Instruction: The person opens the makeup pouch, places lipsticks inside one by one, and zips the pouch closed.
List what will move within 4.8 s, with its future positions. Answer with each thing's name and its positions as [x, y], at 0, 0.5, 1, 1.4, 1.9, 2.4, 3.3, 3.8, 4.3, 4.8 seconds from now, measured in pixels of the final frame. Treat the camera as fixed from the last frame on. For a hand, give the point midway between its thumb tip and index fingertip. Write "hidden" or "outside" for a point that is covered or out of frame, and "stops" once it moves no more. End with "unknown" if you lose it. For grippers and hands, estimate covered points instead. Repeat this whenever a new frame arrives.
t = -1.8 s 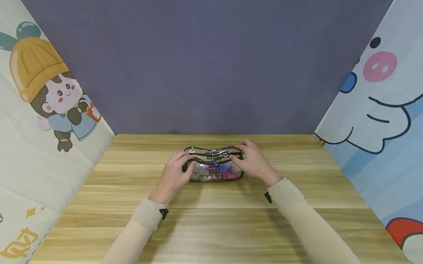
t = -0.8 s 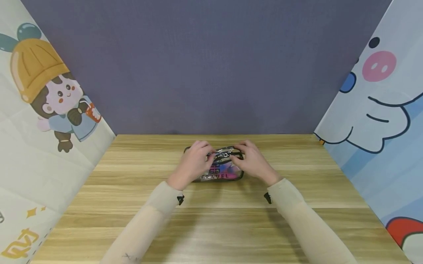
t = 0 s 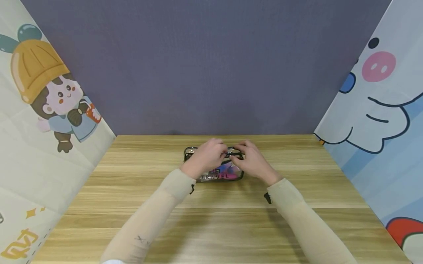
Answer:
left hand: [227, 156] [228, 157] [229, 158] [227, 155] [225, 152] [220, 154] [216, 155] [215, 155] stops

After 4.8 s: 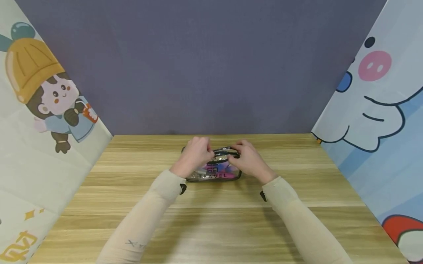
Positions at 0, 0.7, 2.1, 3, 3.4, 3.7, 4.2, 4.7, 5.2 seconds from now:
left hand: [210, 156] [208, 154] [201, 154] [198, 153] [197, 153] [197, 153] [193, 151] [188, 151] [186, 151]

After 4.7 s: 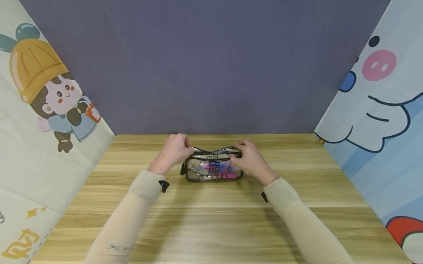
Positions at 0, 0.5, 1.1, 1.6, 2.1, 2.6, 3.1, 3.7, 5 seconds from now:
left hand: [190, 150] [188, 150] [185, 151] [185, 151] [184, 152] [182, 153] [182, 154] [180, 154] [178, 159]

